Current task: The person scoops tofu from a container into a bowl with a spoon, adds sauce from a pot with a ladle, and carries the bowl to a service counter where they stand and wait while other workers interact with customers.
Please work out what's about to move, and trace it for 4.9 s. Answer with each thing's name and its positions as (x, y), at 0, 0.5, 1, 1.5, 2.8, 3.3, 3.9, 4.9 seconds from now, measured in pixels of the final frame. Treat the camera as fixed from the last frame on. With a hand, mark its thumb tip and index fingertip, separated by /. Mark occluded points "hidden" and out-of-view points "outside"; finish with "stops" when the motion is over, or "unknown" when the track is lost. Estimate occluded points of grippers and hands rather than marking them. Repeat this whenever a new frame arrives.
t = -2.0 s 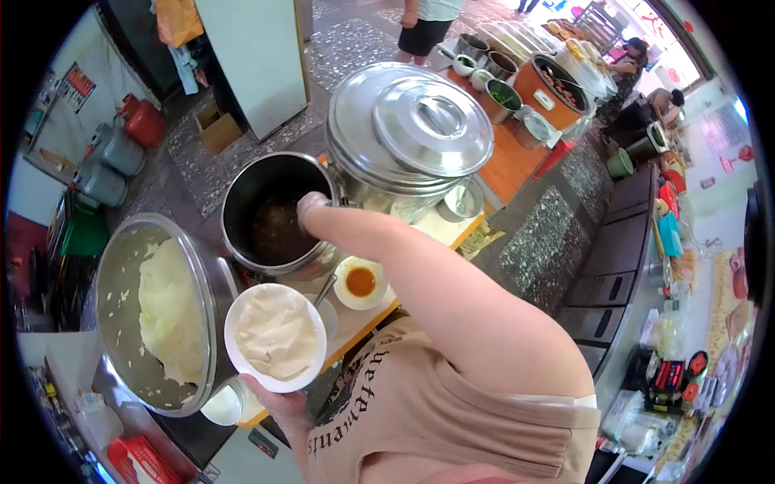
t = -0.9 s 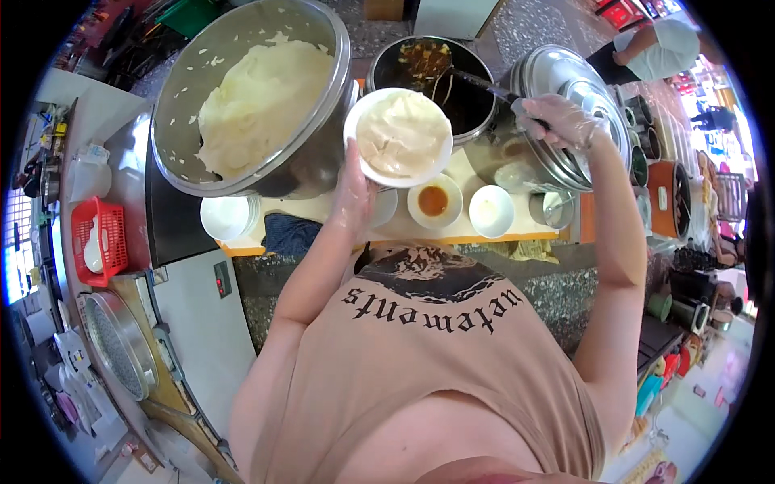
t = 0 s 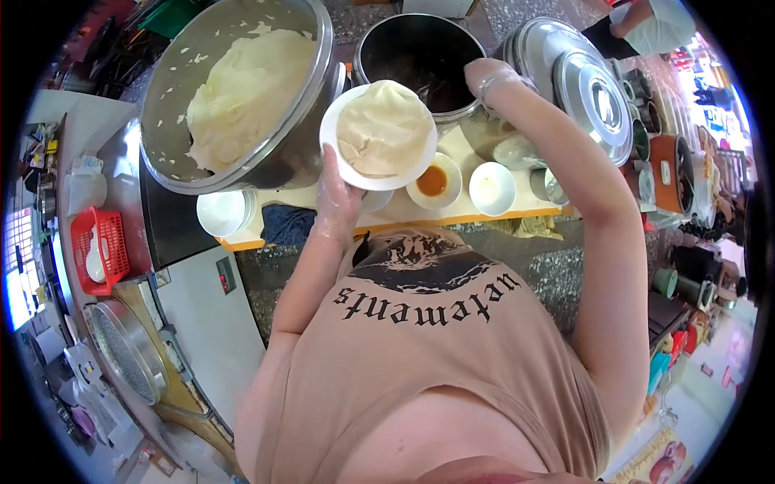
white bowl of tofu: (379, 136) (376, 151) (367, 160) (372, 157) (398, 97) (387, 100) (424, 149) (624, 202)
black ladle: (438, 82) (429, 77) (421, 73) (423, 94) (483, 73) (517, 165) (462, 185) (457, 181)
left hand: (322, 144)/(345, 130) (320, 163)/(342, 144) (311, 175)/(333, 162) (317, 169)/(340, 155) (347, 96)/(370, 88) (326, 107)/(351, 96) (364, 140)/(390, 129) (610, 179)/(605, 185)
right hand: (480, 88)/(480, 84) (479, 53)/(482, 53) (434, 93)/(446, 90) (458, 97)/(455, 97) (534, 137)/(541, 116) (557, 238)/(546, 230) (496, 192)/(494, 198) (652, 216)/(637, 198)

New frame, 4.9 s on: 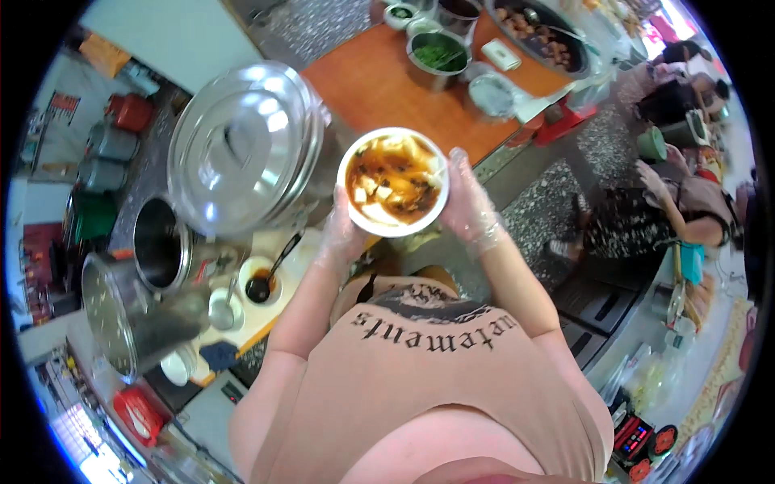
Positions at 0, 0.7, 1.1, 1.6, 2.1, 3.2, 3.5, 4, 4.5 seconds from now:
white bowl of tofu: (392, 181) (402, 131) (405, 125) stops
small steel pot lid: (240, 143) (240, 143) (225, 148) (165, 260) (165, 246) stops
left hand: (339, 183)/(368, 178) (361, 139)/(376, 131) (240, 120)/(202, 110) (152, 250)/(150, 240) (152, 241)/(145, 229) (451, 188)/(463, 177) (515, 154)/(523, 150) (502, 199)/(507, 191) (497, 128)/(491, 108)
right hand: (461, 152)/(422, 150) (428, 102)/(411, 110) (434, 108)/(436, 89) (361, 224)/(352, 199) (334, 202)/(332, 169) (470, 218)/(457, 217) (528, 169)/(512, 179) (478, 227)/(476, 222) (504, 209)/(484, 208)

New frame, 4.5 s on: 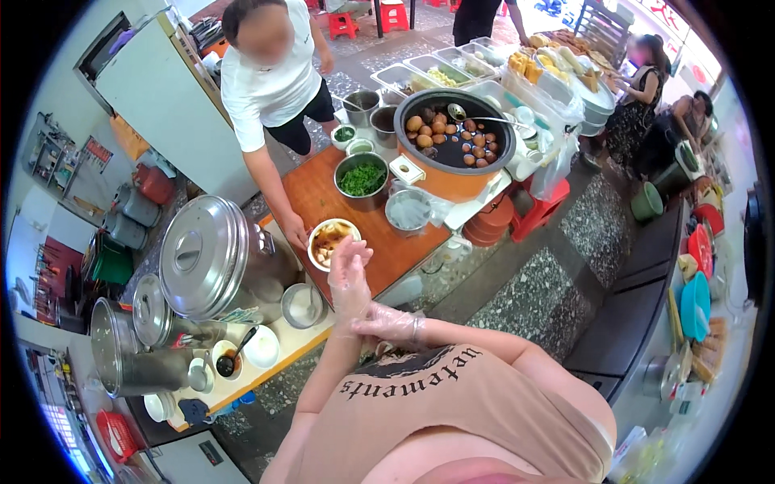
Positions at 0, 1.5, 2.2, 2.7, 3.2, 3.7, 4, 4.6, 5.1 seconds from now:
left hand: (351, 256)/(349, 238) (480, 301)/(469, 309) (364, 235)/(394, 219) (329, 251)/(352, 241) (437, 309)/(439, 292) (445, 297)/(445, 282) (438, 292)/(453, 292) (407, 274)/(437, 294) (399, 284)/(426, 305)
right hand: (351, 326)/(349, 323) (497, 202)/(475, 182) (406, 275)/(381, 263) (383, 334)/(396, 339) (392, 343)/(378, 319) (402, 340)/(398, 324) (425, 324)/(427, 330) (424, 283)/(400, 313) (410, 303)/(397, 328)

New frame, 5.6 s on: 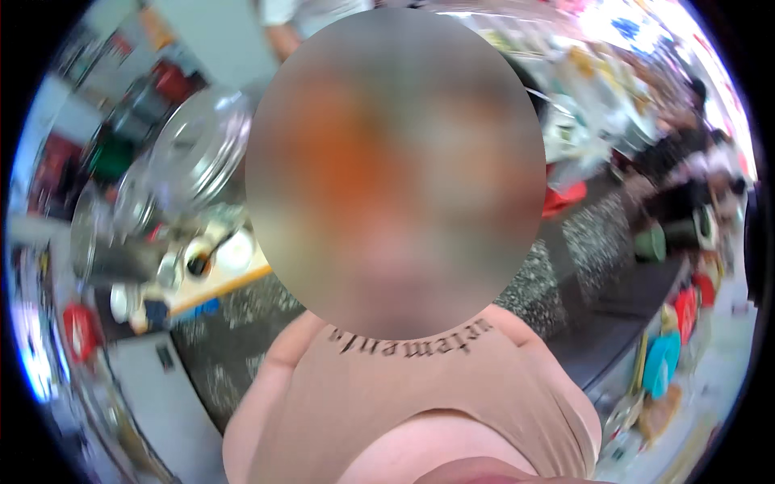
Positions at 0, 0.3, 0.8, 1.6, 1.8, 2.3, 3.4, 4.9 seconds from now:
left hand: (373, 218)/(391, 244) (347, 208)/(362, 242) (307, 217)/(318, 247) (320, 201)/(326, 238) (345, 187)/(356, 220) (426, 155)/(434, 155) (438, 185)/(447, 186) (462, 156)/(448, 136)
right hand: (394, 231)/(366, 258) (352, 239)/(330, 253) (315, 229)/(302, 262) (328, 222)/(309, 246) (355, 207)/(335, 227) (444, 160)/(436, 157) (434, 174)/(433, 174) (420, 188)/(405, 168)

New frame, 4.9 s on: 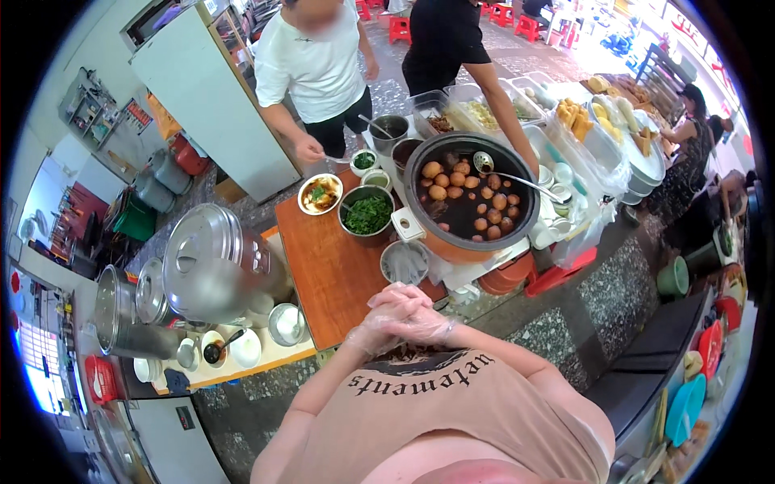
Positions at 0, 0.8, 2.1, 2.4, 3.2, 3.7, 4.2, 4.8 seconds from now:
left hand: (427, 300)/(421, 270) (406, 279)/(388, 256) (416, 291)/(424, 294) (416, 289)/(425, 290) (416, 291)/(420, 295) (411, 291)/(414, 298) (409, 288)/(416, 299) (408, 290)/(425, 295)
right hand: (385, 334)/(374, 310) (396, 307)/(401, 268) (410, 292)/(395, 293) stops

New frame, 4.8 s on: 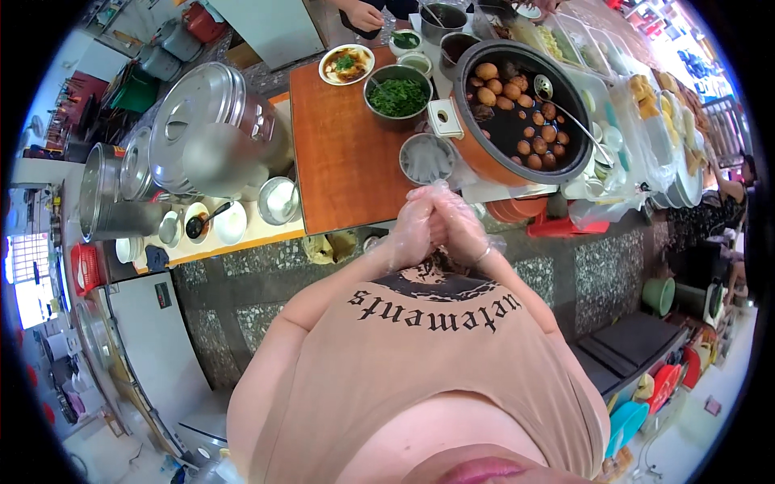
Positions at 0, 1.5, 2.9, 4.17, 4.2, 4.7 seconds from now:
steel slotted ladle: (564, 111) (564, 111) (564, 111) (556, 112) (556, 109) (522, 83)
left hand: (430, 191)/(447, 203) (423, 191)/(441, 206) (419, 190)/(440, 208) (361, 179)/(360, 212) (367, 177)/(366, 211) (413, 180)/(414, 213)
right hand: (433, 196)/(415, 199) (431, 198)/(412, 201) (433, 197)/(414, 205) (581, 133)/(588, 149) (582, 133)/(588, 148) (554, 126)/(549, 110)

